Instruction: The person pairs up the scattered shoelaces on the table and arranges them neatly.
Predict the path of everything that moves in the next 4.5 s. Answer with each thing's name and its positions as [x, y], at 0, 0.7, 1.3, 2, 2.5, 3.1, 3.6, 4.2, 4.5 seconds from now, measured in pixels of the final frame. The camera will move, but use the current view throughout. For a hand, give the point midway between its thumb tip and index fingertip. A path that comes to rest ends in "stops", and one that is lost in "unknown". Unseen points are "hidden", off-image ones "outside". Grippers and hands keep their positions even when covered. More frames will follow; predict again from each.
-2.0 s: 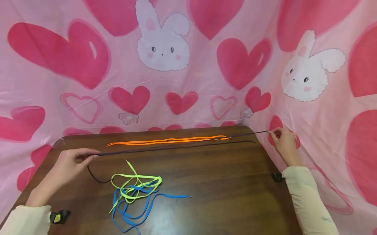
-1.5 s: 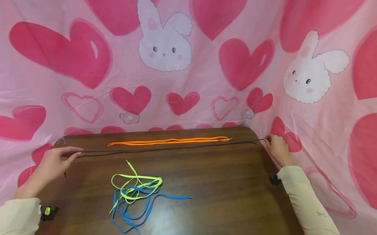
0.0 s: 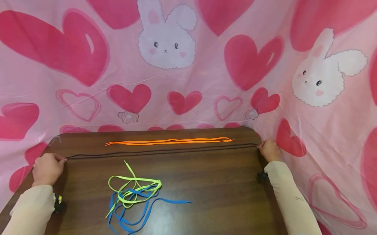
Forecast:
neon green shoelace: [146, 183] [146, 183] [146, 183] [146, 183] [158, 183] [168, 179] [169, 172] [162, 158] [161, 152]
left hand: [59, 162] [61, 160] [86, 153] [159, 169] [157, 175] [165, 187] [165, 178] [140, 162] [128, 154]
right hand: [261, 149] [261, 147] [247, 134] [158, 187] [158, 191] [166, 184] [172, 179] [189, 165] [200, 158]

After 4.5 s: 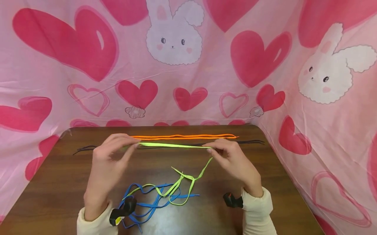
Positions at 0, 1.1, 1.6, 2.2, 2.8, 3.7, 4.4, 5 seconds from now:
neon green shoelace: [168, 146] [176, 137] [178, 138] [176, 142] [174, 147] [175, 151] stops
left hand: [137, 146] [101, 135] [99, 138] [88, 145] [95, 155] [106, 158] [110, 157] [110, 158]
right hand: [205, 152] [250, 139] [256, 137] [257, 140] [250, 143] [242, 149] stops

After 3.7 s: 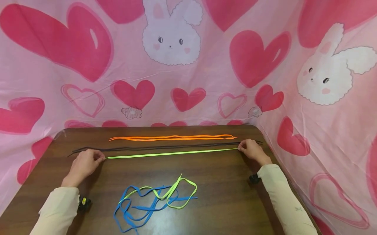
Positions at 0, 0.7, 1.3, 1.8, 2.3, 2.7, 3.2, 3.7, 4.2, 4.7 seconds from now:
neon green shoelace: [168, 193] [168, 193] [168, 193] [168, 193] [168, 193] [173, 192] [174, 189] [177, 190] [182, 187] [173, 182]
left hand: [102, 161] [106, 159] [106, 160] [124, 158] [164, 189] [167, 194] [167, 181] [177, 180] [178, 181] [173, 175]
right hand: [240, 150] [242, 149] [242, 150] [227, 146] [178, 178] [171, 192] [173, 185] [174, 178] [183, 172] [192, 165]

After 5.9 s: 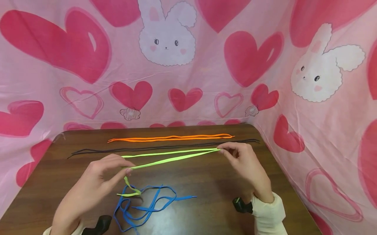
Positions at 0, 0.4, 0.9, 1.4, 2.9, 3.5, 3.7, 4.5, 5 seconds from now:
neon green shoelace: [155, 163] [161, 161] [166, 160] [168, 157] [169, 156] [170, 158] [171, 159] [171, 155] [171, 154]
left hand: [132, 174] [120, 173] [109, 169] [96, 165] [87, 164] [94, 166] [96, 169] [99, 163] [101, 161]
right hand: [219, 153] [230, 154] [237, 153] [244, 151] [250, 154] [248, 156] [246, 156] [240, 151] [241, 149]

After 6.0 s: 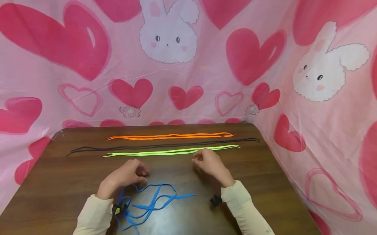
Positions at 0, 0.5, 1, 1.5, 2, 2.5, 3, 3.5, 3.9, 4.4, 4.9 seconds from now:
blue shoelace: [124, 191] [124, 191] [155, 182] [154, 173] [155, 164] [160, 157] [170, 154] [171, 149] [170, 148] stops
left hand: [145, 180] [148, 187] [148, 183] [147, 173] [144, 166] [137, 161] [126, 157] [113, 152] [105, 150] [89, 151] [85, 153]
right hand: [192, 160] [165, 188] [166, 188] [172, 179] [188, 168] [204, 159] [217, 154] [228, 150] [234, 148] [240, 144] [245, 144]

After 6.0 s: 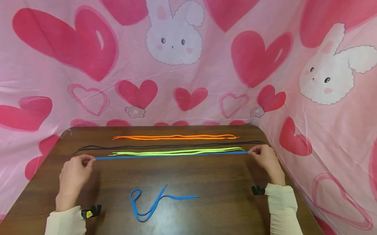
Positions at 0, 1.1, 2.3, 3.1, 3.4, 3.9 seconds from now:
blue shoelace: [171, 156] [175, 163] stops
blue shoelace: [138, 217] [138, 217] [138, 217] [153, 207] stops
left hand: [91, 163] [102, 170] [134, 181] [158, 194] [163, 196] [168, 205]
right hand: [252, 154] [248, 161] [226, 162] [173, 204] [173, 206] [172, 203]

